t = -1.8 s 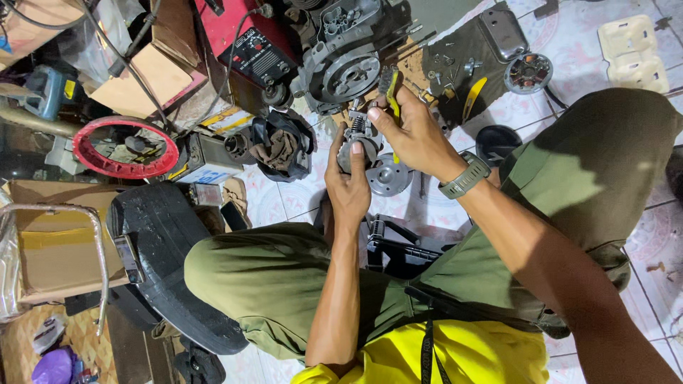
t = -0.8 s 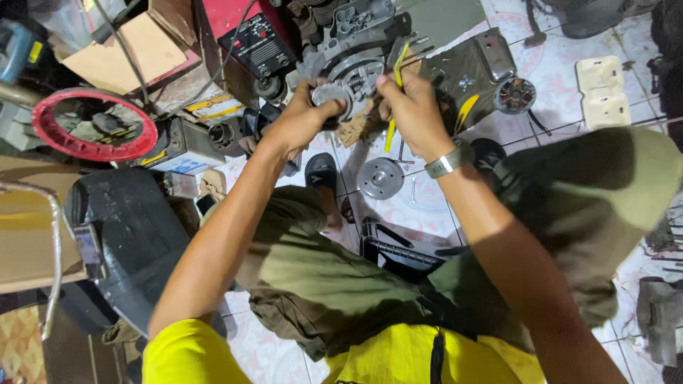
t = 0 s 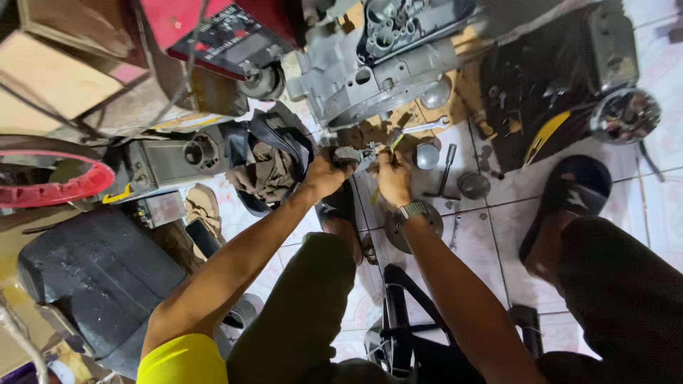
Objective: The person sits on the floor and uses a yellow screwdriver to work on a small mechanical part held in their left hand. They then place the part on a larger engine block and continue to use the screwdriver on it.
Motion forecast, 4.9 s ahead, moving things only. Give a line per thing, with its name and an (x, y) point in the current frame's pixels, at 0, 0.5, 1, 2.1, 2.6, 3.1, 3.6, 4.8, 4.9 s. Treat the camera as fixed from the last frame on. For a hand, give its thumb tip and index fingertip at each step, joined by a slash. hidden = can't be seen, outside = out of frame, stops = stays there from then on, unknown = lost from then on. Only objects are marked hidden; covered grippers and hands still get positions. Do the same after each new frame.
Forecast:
round gray metal part with spring: (352, 157) (334, 155) (329, 158) (328, 157) (325, 154) (328, 151) (326, 153) (332, 145) (332, 145)
yellow-handled wire brush: (386, 165) (364, 158) (358, 164) (353, 170) (351, 163) (351, 162) (352, 160) (362, 173) (361, 172)
left hand: (358, 161)/(345, 153) (351, 170)/(343, 154) (327, 188)/(334, 159) (332, 168)/(305, 150) (330, 168)/(303, 149) (289, 153)/(314, 149) (332, 162)/(313, 156) (350, 184)/(342, 180) (349, 188)/(343, 183)
right hand: (377, 154)/(375, 163) (365, 156)/(362, 157) (356, 161)/(353, 165) (346, 175)/(349, 172) (348, 166)/(353, 160) (348, 164)/(349, 158) (352, 155)/(345, 159) (366, 188)/(365, 181) (367, 190)/(366, 184)

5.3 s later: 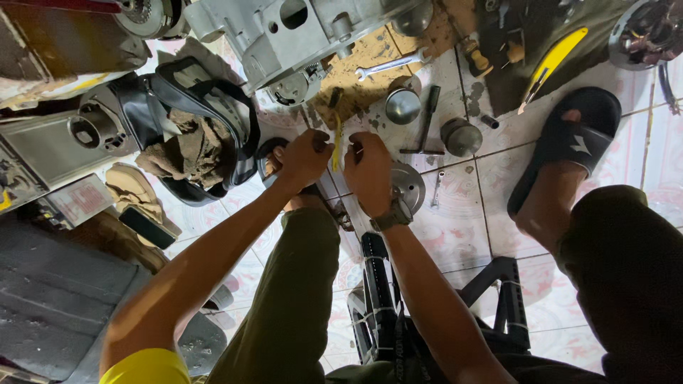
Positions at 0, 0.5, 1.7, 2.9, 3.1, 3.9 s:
round metal gear with holes: (401, 190) (401, 190) (401, 190) (401, 190) (401, 190) (377, 200)
small dark metal piece: (320, 144) (316, 141) (300, 145) hidden hidden hidden
left hand: (331, 142)/(324, 137) (326, 138)/(320, 135) (318, 143)/(310, 137) (299, 198)/(297, 176) (311, 199)/(313, 177) (321, 203)/(323, 178)
right hand: (352, 144)/(353, 137) (337, 132)/(346, 143) (327, 138)/(335, 151) (546, 97)/(541, 96) (545, 113)/(532, 111) (378, 200)/(364, 180)

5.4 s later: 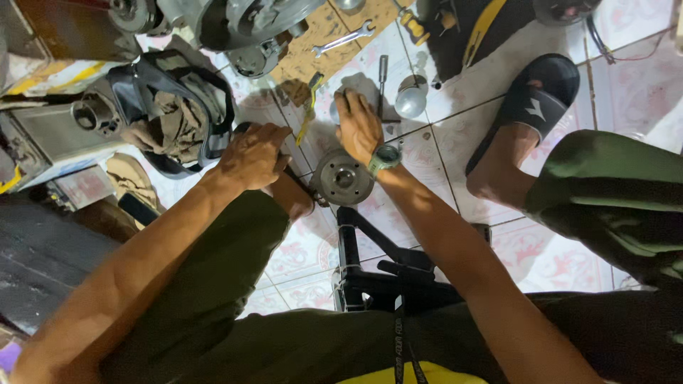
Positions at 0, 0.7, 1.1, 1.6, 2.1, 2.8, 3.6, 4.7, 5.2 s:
gray metal piston: (411, 101) (411, 101) (411, 101) (411, 101) (411, 101) (412, 104) (421, 170) (404, 225) (408, 233)
steel piston pin: (437, 85) (437, 85) (437, 85) (437, 85) (437, 85) (446, 90) (430, 116) (448, 218) (445, 218)
left hand: (288, 158)/(290, 132) (323, 131)/(325, 100) (324, 127)/(328, 96) (320, 131)/(320, 99) (303, 147)/(307, 113) (389, 119)/(414, 80) (434, 185)/(401, 147) (424, 230)/(387, 197) (403, 236)/(394, 218)
right hand: (340, 129)/(336, 93) (371, 93)/(381, 68) (427, 80)/(430, 58) (493, 63)/(487, 50) (448, 90)/(441, 67) (447, 93)/(442, 82) (442, 118)/(424, 110) (456, 219)/(444, 199) (455, 217)/(441, 206)

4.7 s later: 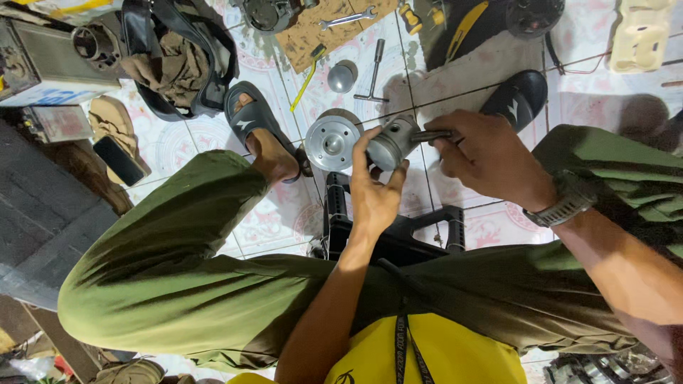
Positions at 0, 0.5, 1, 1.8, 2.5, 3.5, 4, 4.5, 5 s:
gray metal piston: (340, 78) (340, 78) (340, 78) (340, 78) (336, 80) (377, 148) (378, 147) (392, 153) (391, 147)
gray metal piston: (392, 144) (396, 139) (400, 144) (405, 103) (408, 111) stops
steel piston pin: (430, 135) (431, 128) (446, 113) (492, 83) (467, 103) (433, 147) (416, 150) hidden hidden
left hand: (406, 162)/(378, 126) (388, 162)/(385, 132) (413, 161)/(378, 137) (412, 123)/(408, 101) (344, 102)/(338, 64) (395, 163)/(362, 134) (401, 165)/(358, 136) (410, 172)/(371, 139) (416, 164)/(374, 138)
right hand: (437, 140)/(428, 123) (436, 133)/(426, 120) (453, 120)/(443, 103) (491, 97)/(491, 82) (464, 111)/(461, 102) (426, 159)/(422, 142) (417, 161)/(418, 149) (414, 162)/(423, 165) (415, 145)/(428, 156)

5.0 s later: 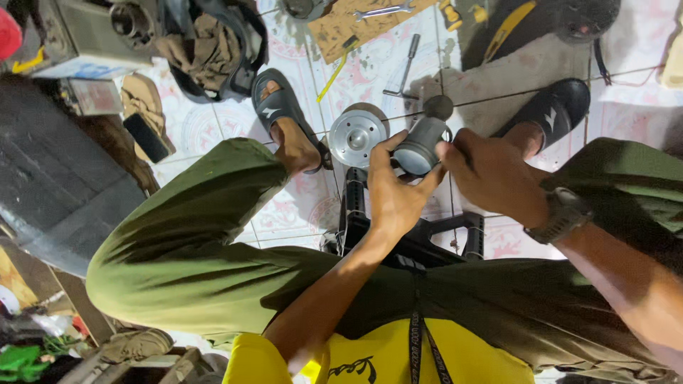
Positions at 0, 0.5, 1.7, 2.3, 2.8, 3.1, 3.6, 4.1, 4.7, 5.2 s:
round metal gear with holes: (357, 138) (357, 138) (356, 132) (272, 88) (308, 98) (312, 95) (313, 101) stops
gray metal piston: (420, 146) (398, 146) (471, 64) (467, 78) (465, 85) (467, 88) (476, 85) stops
silver open-end wrench: (383, 11) (383, 11) (383, 11) (383, 11) (383, 11) (383, 11) (383, 11) (393, 21) (393, 27) (396, 19)
yellow utility knife: (508, 30) (508, 30) (508, 30) (508, 30) (508, 30) (508, 30) (508, 30) (516, 25) (513, 32) (540, 40)
left hand: (446, 166)/(403, 135) (441, 167)/(404, 131) (388, 160)/(355, 103) (301, 96)/(247, 82) (328, 119)/(284, 75) (334, 116)/(293, 70) (344, 85)/(298, 58) (372, 48)/(378, 22) (373, 40)/(375, 31) (372, 28)/(367, 30)
right hand: (446, 146)/(458, 159) (452, 120)/(476, 148) (469, 78)/(504, 50) (459, 95)/(492, 59) (448, 100)/(485, 64) (464, 104)/(481, 71) (483, 45)/(492, 41) (502, 42)/(514, 34) (493, 45)/(500, 48) (520, 41)/(528, 45)

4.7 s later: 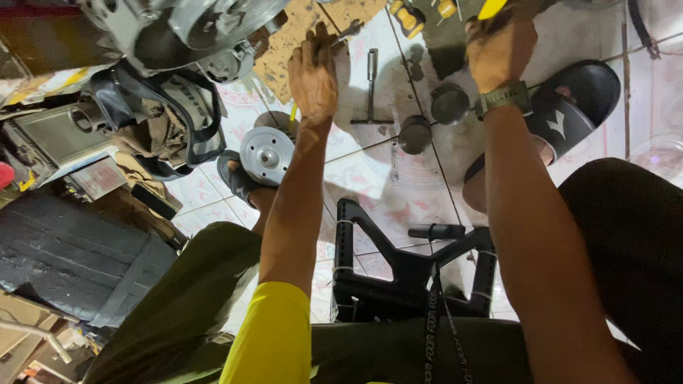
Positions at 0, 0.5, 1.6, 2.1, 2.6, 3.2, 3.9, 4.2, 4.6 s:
silver open-end wrench: (338, 37) (334, 33) (408, 4) (402, 7) (400, 30) (404, 28) (410, 25) (409, 16) (451, 4)
yellow utility knife: (492, 9) (527, 20) (491, 25) outside outside outside outside hidden hidden
left hand: (322, 55)/(321, 44) (311, 52)/(308, 51) (408, 32)/(391, 15) (397, 37)/(386, 15) (392, 45)/(390, 15) (390, 46)/(391, 14) (395, 47)/(395, 17) (410, 39)/(394, 4) (443, 31)/outside
right hand: (477, 16)/(487, 19) (512, 6)/(527, 7) outside outside outside outside unknown

